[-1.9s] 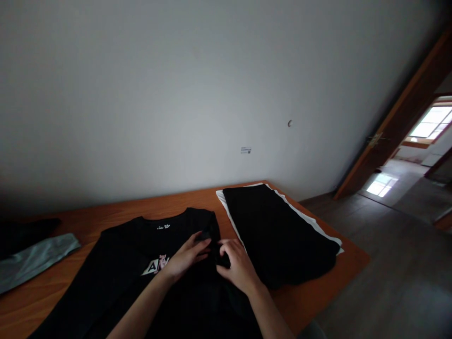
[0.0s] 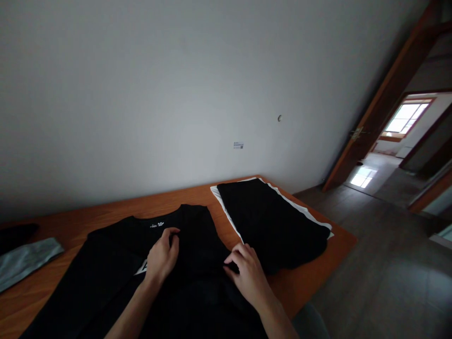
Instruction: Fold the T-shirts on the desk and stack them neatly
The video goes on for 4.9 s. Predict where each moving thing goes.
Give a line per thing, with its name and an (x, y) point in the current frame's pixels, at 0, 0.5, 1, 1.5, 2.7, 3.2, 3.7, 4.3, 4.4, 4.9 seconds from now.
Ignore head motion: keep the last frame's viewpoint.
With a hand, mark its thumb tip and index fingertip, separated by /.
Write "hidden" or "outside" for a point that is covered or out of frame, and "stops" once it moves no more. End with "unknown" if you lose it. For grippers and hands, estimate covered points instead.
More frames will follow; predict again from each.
left hand: (174, 235)/(177, 232) (177, 241)/(176, 245) (178, 243)/(177, 242) (175, 244)/(175, 244) (195, 214)/(197, 213) (212, 224)/(208, 214) (218, 244)/(211, 230) (104, 279)/(113, 254) (100, 292)/(113, 268) (109, 276)/(120, 260)
right hand: (230, 267)/(226, 265) (240, 264)/(231, 261) (222, 276)/(220, 264) (224, 276)/(223, 274) (219, 283)/(220, 276) (218, 278)/(221, 273) (220, 276)/(221, 275) (195, 254)/(192, 246) (186, 258)/(187, 239) (181, 244)/(186, 227)

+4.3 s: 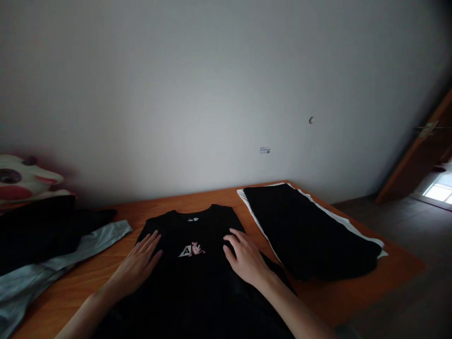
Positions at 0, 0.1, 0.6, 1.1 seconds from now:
left hand: (158, 255)/(163, 238) (155, 264)/(162, 248) (160, 255)/(167, 244) (161, 239)/(163, 233)
right hand: (226, 247)/(223, 240) (218, 250)/(218, 233) (213, 237)/(216, 224) (212, 231)/(215, 219)

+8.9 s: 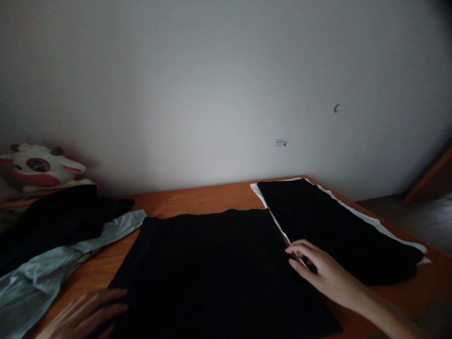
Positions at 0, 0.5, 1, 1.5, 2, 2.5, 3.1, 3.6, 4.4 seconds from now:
right hand: (292, 261)/(283, 255) (333, 308)/(300, 297) (272, 321)/(254, 301) (212, 306)/(206, 276) (248, 288)/(248, 258) (257, 303)/(257, 276) (229, 247)/(234, 230) (246, 232)/(249, 220) (247, 233)/(249, 221)

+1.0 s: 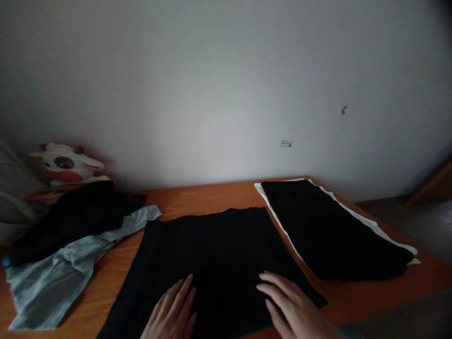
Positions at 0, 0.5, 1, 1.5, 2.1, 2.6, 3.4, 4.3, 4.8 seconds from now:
left hand: (186, 314)/(194, 290) (213, 292)/(208, 261) (154, 308)/(171, 291) (164, 319)/(172, 300) (199, 248)/(193, 232) (181, 239)/(175, 227) (179, 240)/(171, 229) stops
right hand: (271, 302)/(256, 287) (221, 289)/(215, 265) (251, 277)/(252, 252) (258, 289)/(259, 267) (234, 241)/(239, 226) (250, 228)/(253, 217) (251, 229)/(253, 218) unknown

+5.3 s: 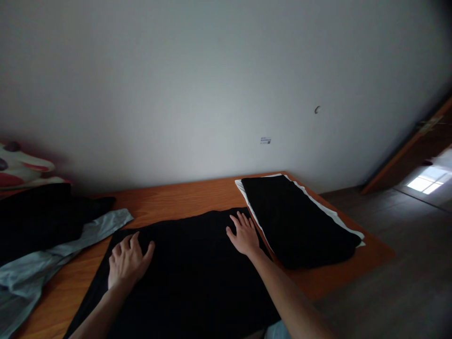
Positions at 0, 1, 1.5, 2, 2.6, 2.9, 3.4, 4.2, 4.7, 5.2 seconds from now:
black T-shirt with pink and white logo: (184, 273) (184, 269) (192, 263) (214, 243) (295, 229) (291, 233) stops
black T-shirt with faint grey print: (39, 219) (39, 219) (39, 219) (39, 219) (39, 219) (39, 219) (39, 219) (39, 219) (39, 219) outside
left hand: (151, 240)/(136, 233) (133, 253)/(127, 246) unknown
right hand: (228, 228)/(231, 216) (228, 226)/(231, 216) (237, 228)/(237, 224) (275, 241)/(271, 237) (296, 239)/(299, 239) (240, 238)/(238, 238) (216, 235)/(216, 227) (219, 233)/(219, 232) stops

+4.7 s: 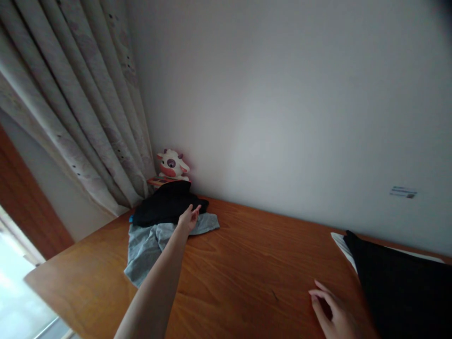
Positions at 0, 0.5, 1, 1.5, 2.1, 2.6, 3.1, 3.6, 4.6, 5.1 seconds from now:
black T-shirt with faint grey print: (167, 203) (171, 202) (274, 262) (279, 278) (272, 269) (265, 260) (266, 260) (265, 264) (270, 260) (256, 261)
right hand: (315, 297)/(311, 296) (314, 295)/(311, 296) (319, 295)/(318, 280) (312, 297)/(308, 285) (365, 299)/(363, 288) (297, 300)/(319, 280) (326, 294)/(321, 286) (368, 295)/(343, 280) (338, 290)/(319, 295) (369, 298)/(344, 290)

